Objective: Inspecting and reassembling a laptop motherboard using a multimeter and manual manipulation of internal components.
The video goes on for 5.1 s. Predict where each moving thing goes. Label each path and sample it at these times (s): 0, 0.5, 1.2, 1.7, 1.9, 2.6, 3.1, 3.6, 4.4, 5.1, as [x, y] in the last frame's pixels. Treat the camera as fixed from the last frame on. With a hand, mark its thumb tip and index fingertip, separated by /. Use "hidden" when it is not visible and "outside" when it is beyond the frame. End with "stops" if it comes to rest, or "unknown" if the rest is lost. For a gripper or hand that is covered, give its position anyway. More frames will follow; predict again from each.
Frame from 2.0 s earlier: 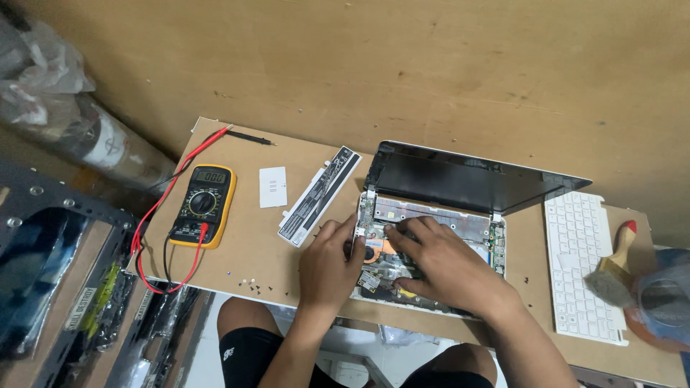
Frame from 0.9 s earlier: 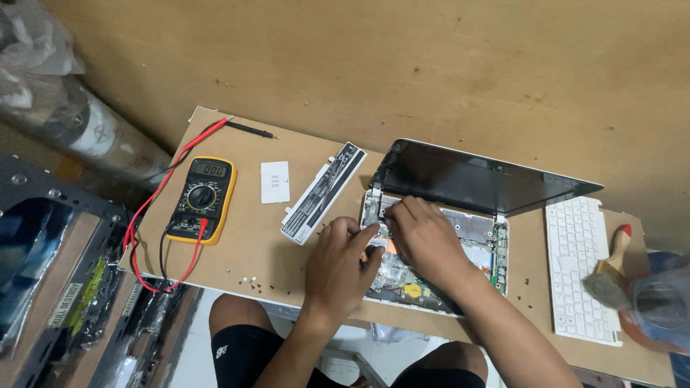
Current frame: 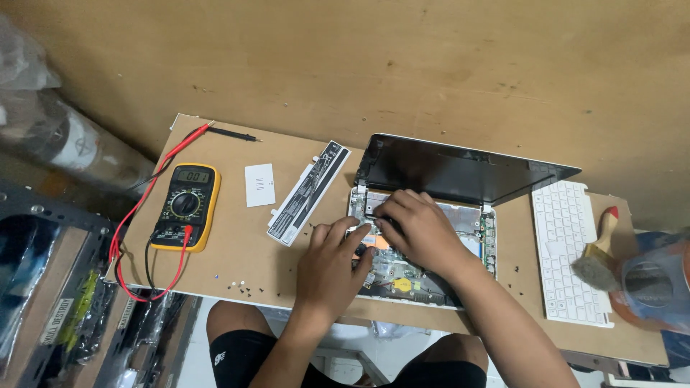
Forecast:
left hand: [369, 250]/[368, 228] [369, 251]/[368, 231] [395, 276]/[398, 243] [399, 275]/[396, 236] [400, 276]/[396, 238] [364, 299]/[368, 275] [376, 302]/[379, 272] [377, 301]/[382, 276] [379, 300]/[384, 277] [374, 303]/[379, 278]
right hand: [380, 221]/[380, 218] [386, 217]/[383, 215] [426, 260]/[424, 236] [425, 259]/[425, 227] [421, 263]/[425, 227] stops

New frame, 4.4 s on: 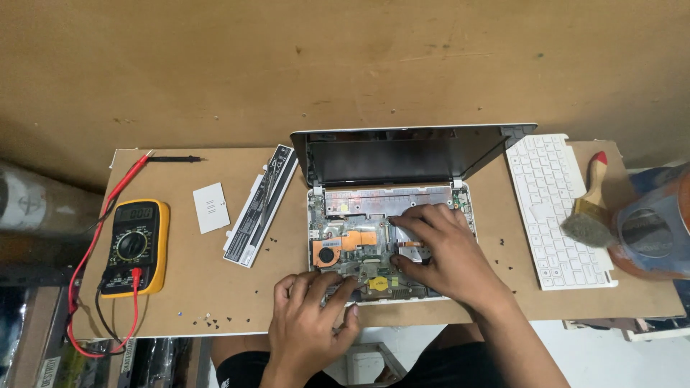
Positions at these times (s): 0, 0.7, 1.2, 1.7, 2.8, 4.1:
left hand: [352, 308]/[355, 281] [348, 312]/[348, 283] [343, 310]/[339, 292] [301, 283]/[290, 260] [311, 282]/[301, 253] [312, 283]/[309, 252]
right hand: [394, 261]/[391, 220] [391, 260]/[387, 221] [387, 285]/[369, 223] [396, 280]/[369, 223] [393, 278]/[378, 218] [390, 279]/[385, 223]

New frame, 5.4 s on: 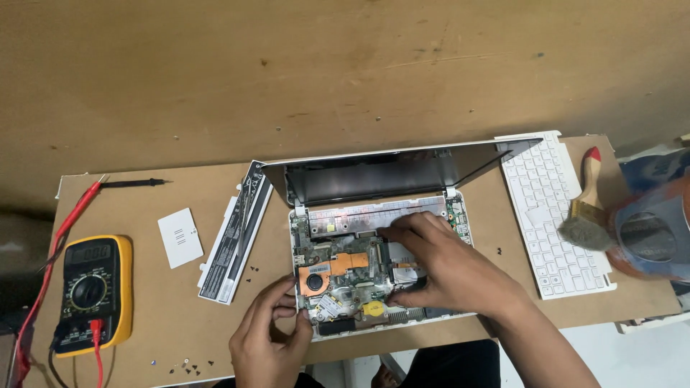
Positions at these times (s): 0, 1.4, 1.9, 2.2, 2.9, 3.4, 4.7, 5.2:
laptop motherboard with copper heatsink and fan: [345, 277] [365, 294] [376, 290] [371, 282] [376, 284] [376, 282] [370, 282] [366, 285]
laptop hard drive in metal caddy: [404, 264] [404, 264] [404, 264] [414, 255] [417, 258] [410, 256] [455, 253] [492, 245]
left hand: [299, 314]/[291, 279] [374, 332]/[362, 284] [383, 315]/[391, 255] [390, 309]/[389, 250] [390, 311]/[391, 249] [394, 317]/[390, 244] [388, 309]/[387, 255] [387, 310]/[382, 260]
right hand: [390, 303]/[380, 232] [507, 296]/[504, 276] [441, 304]/[431, 278] [424, 284]/[415, 257] [417, 300]/[406, 269] [407, 303]/[401, 285] [456, 301]/[482, 235] [482, 279]/[489, 208]

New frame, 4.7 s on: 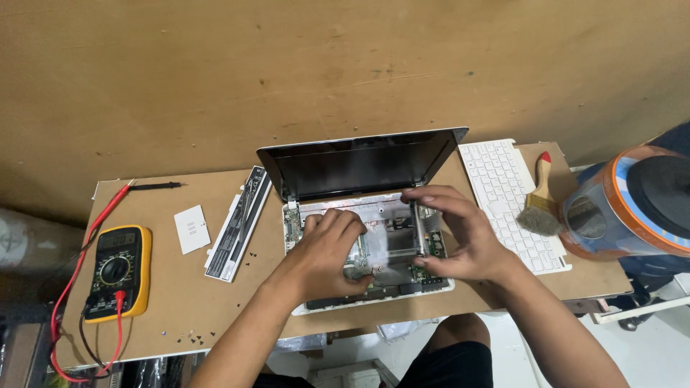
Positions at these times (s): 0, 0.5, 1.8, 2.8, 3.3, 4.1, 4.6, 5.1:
laptop motherboard with copper heatsink and fan: [349, 259] [348, 259] [342, 265] [341, 267] [339, 269] [336, 267] [337, 262] [337, 260]
laptop hard drive in metal caddy: [418, 230] [450, 224] [451, 235] stops
left hand: [364, 281]/[364, 236] [364, 282]/[359, 240] [279, 284]/[275, 256] [276, 286]/[274, 243] [283, 286]/[266, 247] [288, 287]/[287, 264] [280, 289]/[286, 272] [269, 289]/[277, 270]
right hand: [414, 261]/[426, 200] [437, 245]/[434, 182] [355, 261]/[360, 234] [362, 255]/[365, 233] [364, 258]/[358, 249] [362, 264]/[363, 248] [313, 304]/[325, 279] [311, 305]/[306, 284]

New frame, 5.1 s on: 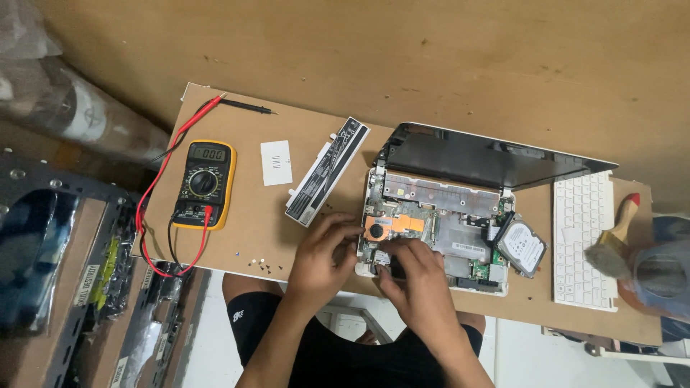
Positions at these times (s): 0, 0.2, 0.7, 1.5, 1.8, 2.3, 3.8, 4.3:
left hand: [350, 245]/[362, 230] [354, 249]/[363, 236] [365, 261]/[360, 253] [364, 256]/[364, 245] [363, 261]/[368, 243] [365, 264]/[369, 249] [362, 282]/[358, 281] [370, 306]/[361, 300]
right hand: [381, 270]/[381, 250] [378, 268]/[376, 249] [378, 268]/[377, 255] [378, 262]/[385, 247] [379, 261]/[380, 255] [383, 269]/[380, 255] [448, 246]/[457, 225] [416, 258]/[417, 247]

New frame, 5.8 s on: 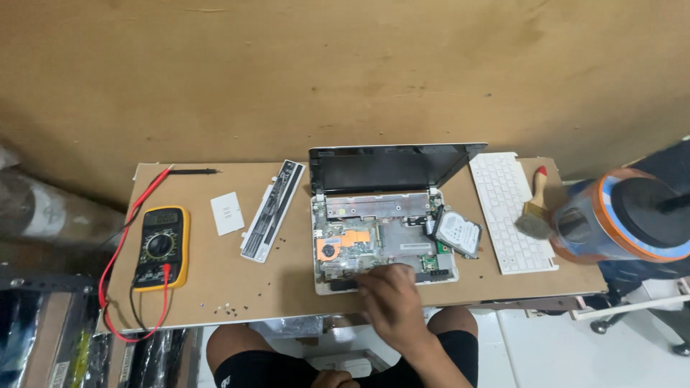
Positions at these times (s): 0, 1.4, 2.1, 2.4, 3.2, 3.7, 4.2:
laptop hard drive in metal caddy: [458, 232] [518, 227] [536, 222] [546, 223] [448, 228] [423, 217] [436, 218]
left hand: [356, 385]/[357, 387] [408, 273]/[404, 244] [403, 233]/[400, 219] [449, 243]/[436, 222] [468, 278]/[460, 235] [468, 277]/[455, 248] [475, 290]/[461, 256]
right hand: [363, 288]/[357, 277] [522, 254]/[514, 208] [551, 245]/[528, 203] [567, 247]/[536, 204] [452, 257]/[451, 205] [430, 243]/[419, 196] [442, 242]/[432, 202]

